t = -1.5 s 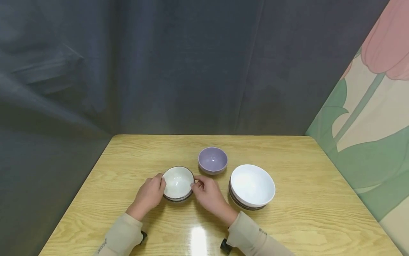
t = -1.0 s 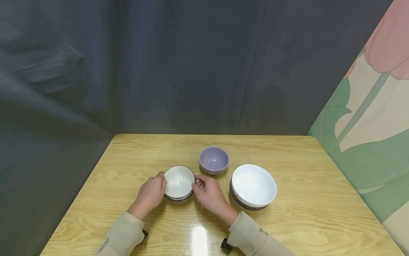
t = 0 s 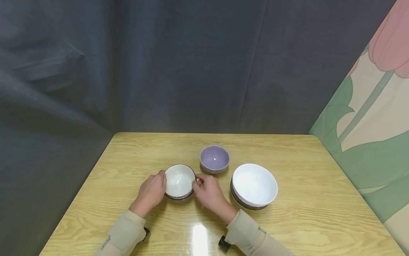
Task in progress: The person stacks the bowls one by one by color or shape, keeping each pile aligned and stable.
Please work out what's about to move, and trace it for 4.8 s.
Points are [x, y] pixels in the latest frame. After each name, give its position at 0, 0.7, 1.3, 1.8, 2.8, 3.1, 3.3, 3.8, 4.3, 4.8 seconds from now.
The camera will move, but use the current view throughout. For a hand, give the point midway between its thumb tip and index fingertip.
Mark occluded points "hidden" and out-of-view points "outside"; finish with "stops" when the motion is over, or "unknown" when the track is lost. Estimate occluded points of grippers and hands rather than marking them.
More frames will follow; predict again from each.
right hand: [198, 179] [198, 178] [198, 178] [198, 178] [199, 177] [200, 175] [205, 170] [210, 172] [213, 171] [222, 164]

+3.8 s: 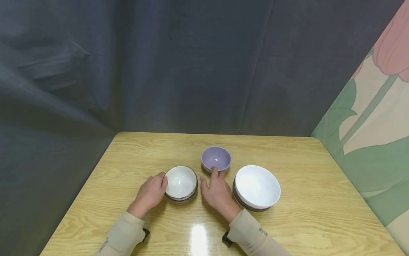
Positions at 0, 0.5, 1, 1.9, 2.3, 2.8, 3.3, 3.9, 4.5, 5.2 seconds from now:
small purple bowl: [216, 160] [210, 160] [209, 161] [206, 161] [205, 161] [204, 163] [203, 161] [203, 157] [199, 159] [189, 166]
left hand: [171, 179] [171, 180] [172, 178] [171, 175] [171, 174] [171, 174] [171, 174] [171, 174] [168, 171] [166, 162]
right hand: [212, 173] [215, 172] [224, 165] [219, 165] [218, 166] [219, 166] [220, 164] [219, 161] [218, 159] [209, 162]

